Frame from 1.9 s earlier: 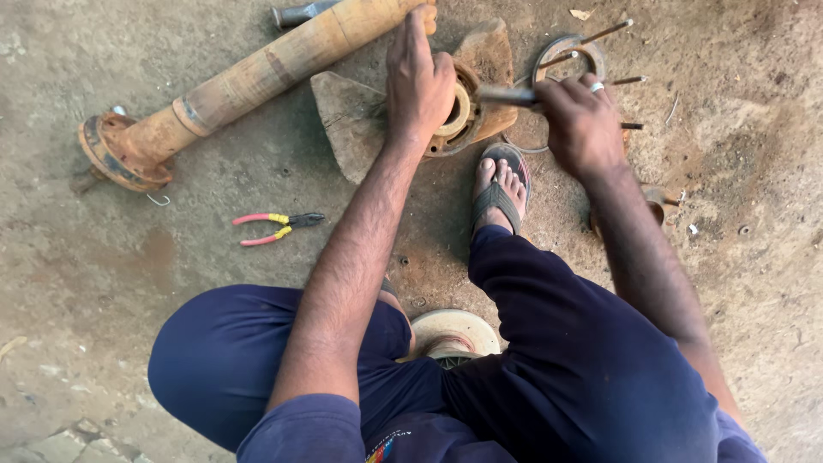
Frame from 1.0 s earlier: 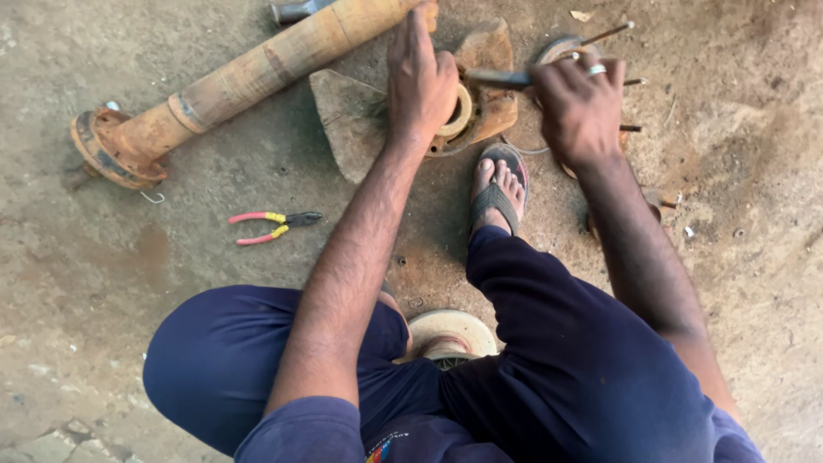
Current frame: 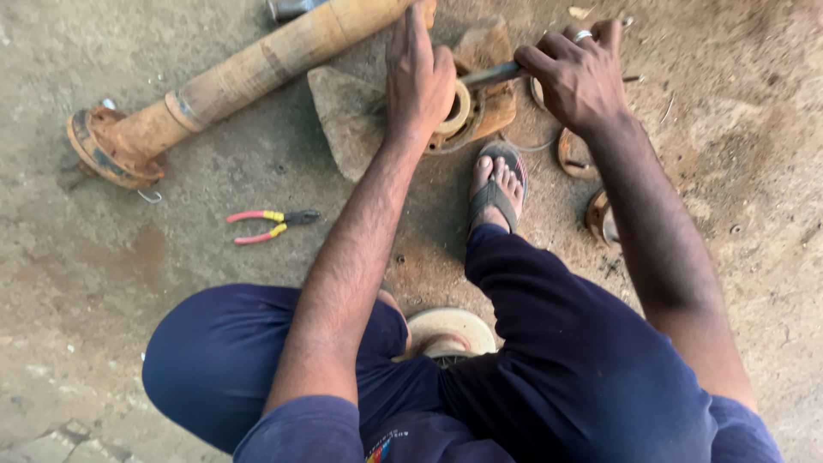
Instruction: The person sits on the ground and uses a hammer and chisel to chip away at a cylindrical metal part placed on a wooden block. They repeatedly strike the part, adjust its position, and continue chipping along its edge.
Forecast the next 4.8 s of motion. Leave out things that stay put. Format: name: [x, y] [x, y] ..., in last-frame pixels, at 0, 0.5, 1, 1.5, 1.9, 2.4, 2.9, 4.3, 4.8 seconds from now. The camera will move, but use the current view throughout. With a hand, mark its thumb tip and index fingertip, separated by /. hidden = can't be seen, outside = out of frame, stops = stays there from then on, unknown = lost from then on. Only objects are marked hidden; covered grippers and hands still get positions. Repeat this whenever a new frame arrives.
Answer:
flat steel chisel: [512, 71] [517, 81] [512, 61] [520, 50] [517, 63] [515, 66] [515, 56] [518, 48] [511, 57]
right hand: [537, 57]/[532, 68] [530, 77]/[531, 68] [536, 48]/[526, 54] [549, 36]/[525, 46] [539, 45]/[527, 50] [532, 51]/[527, 50] [523, 44]/[525, 43] [534, 33]/[528, 34] [533, 36]/[528, 43]

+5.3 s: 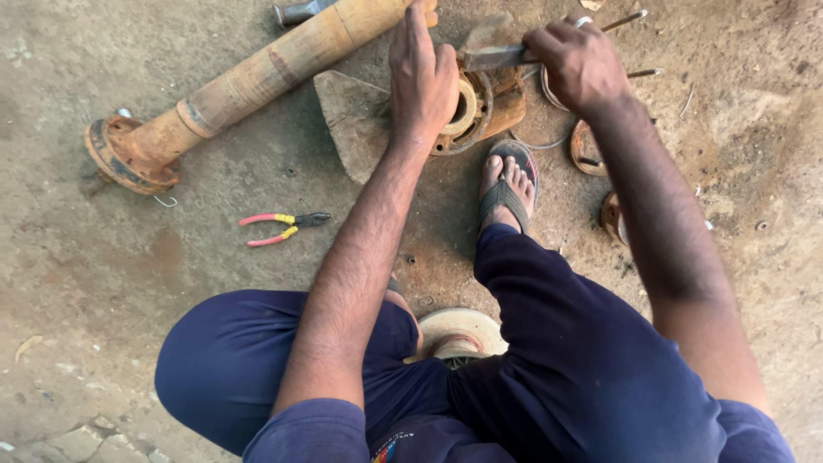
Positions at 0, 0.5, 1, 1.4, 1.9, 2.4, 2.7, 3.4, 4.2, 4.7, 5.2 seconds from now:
flat steel chisel: [518, 55] [528, 51] [534, 46] [525, 55] [528, 46] [530, 43] [534, 47] [528, 141] [537, 95] [525, 88] [523, 85]
right hand: [535, 36]/[535, 42] [551, 36]/[551, 43] [556, 30]/[554, 37] [541, 40]/[547, 45] [547, 32]/[547, 45] [547, 36]/[546, 39] [548, 32]/[549, 45] [537, 144]/[536, 135] [548, 96]/[542, 94] [537, 85]/[542, 85] [530, 92]/[548, 99]

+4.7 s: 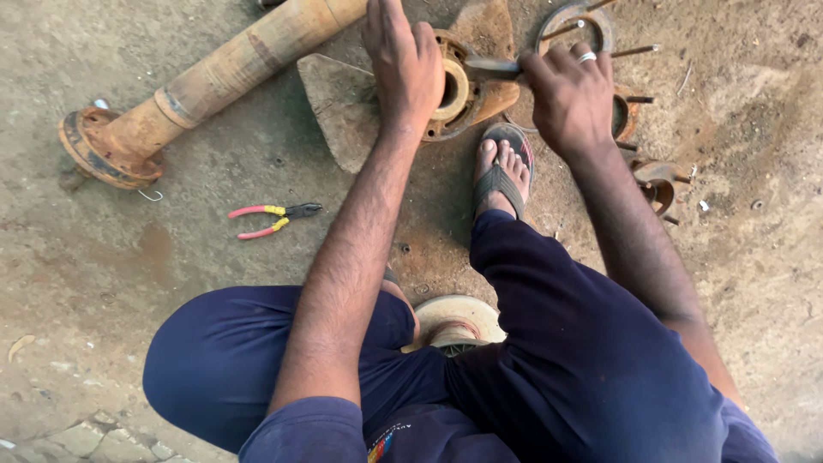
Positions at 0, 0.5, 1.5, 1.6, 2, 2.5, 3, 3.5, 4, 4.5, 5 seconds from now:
right hand: [527, 65]/[532, 65] [519, 72]/[539, 79] [524, 65]/[521, 52] [535, 65]/[522, 60] [526, 60]/[512, 51] [543, 61]/[519, 52] [535, 72]/[527, 60] [523, 71]/[526, 63] [515, 62]/[503, 60] [527, 62]/[521, 58] [526, 82]/[519, 76]

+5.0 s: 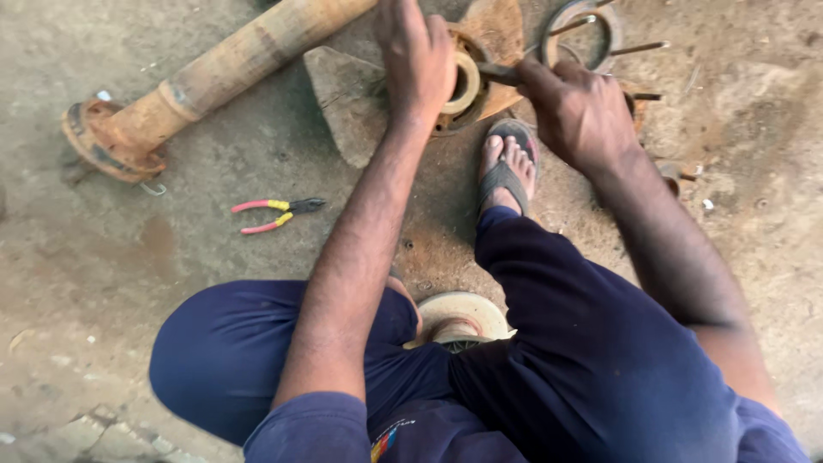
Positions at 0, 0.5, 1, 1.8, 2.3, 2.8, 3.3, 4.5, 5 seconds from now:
flat steel chisel: [516, 77] [521, 80] [526, 82] [524, 88] [549, 74] [545, 78] [526, 76] [543, 84] [559, 80]
rusty cylindrical housing with brass bushing: [451, 81] [452, 79] [456, 77] [458, 78] [458, 75] [456, 72] [457, 72] [458, 60] hidden
left hand: [428, 15]/outside [433, 17]/outside [435, 13]/outside [436, 5]/outside [441, 9]/[428, 9] [439, 9]/[429, 4] [442, 5]/outside outside unknown
right hand: [531, 77]/[524, 72] [528, 87]/[531, 75] [541, 93]/[531, 83] [530, 93]/[533, 71] [559, 87]/[558, 75] [550, 89]/[562, 68] [532, 105]/[545, 75] [547, 106]/[562, 81] [563, 107]/[577, 87]

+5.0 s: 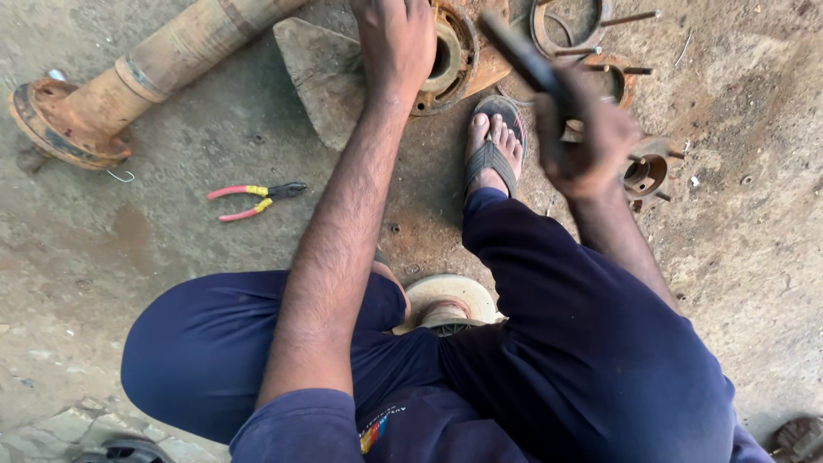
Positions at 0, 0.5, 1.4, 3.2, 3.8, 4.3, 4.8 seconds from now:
flat steel chisel: [536, 71] [512, 96] [535, 94] [520, 96] [529, 89] [529, 86] [515, 106]
right hand: [542, 99]/[556, 78] [525, 107]/[529, 90] [542, 105]/[545, 97] [534, 104]/[542, 102] [548, 92]/[551, 92] [548, 91]/[551, 95] [525, 113]/[537, 106]

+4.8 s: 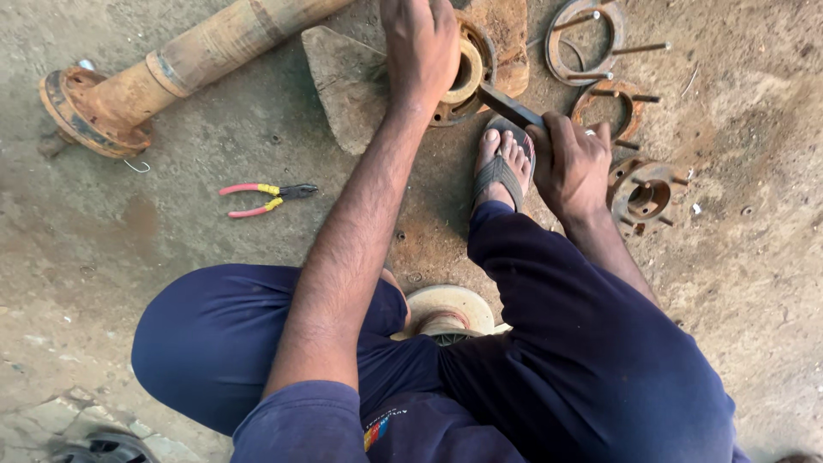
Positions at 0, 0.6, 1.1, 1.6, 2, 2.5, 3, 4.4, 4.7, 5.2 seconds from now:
flat steel chisel: [527, 120] [526, 112] [524, 112] [517, 126] [515, 115] [519, 129] [602, 96] [547, 108] [561, 90] [550, 97]
rusty cylindrical housing with brass bushing: [453, 72] [454, 68] [453, 69] [453, 70] [452, 65] [446, 74] [448, 75] [471, 68] [476, 66] [478, 63]
left hand: outside outside outside outside outside [462, 14]/outside [494, 29]/[489, 33] [483, 2]/outside [485, 7]/[467, 7] [486, 2]/outside
right hand: [537, 127]/[549, 121] [534, 123]/[541, 122] [533, 120]/[535, 125] [533, 122]/[536, 129] [528, 122]/[530, 128] [538, 130]/[536, 131] [612, 116]/[601, 113] [556, 120]/[559, 113] [563, 97]/[571, 89] [548, 107]/[559, 95]

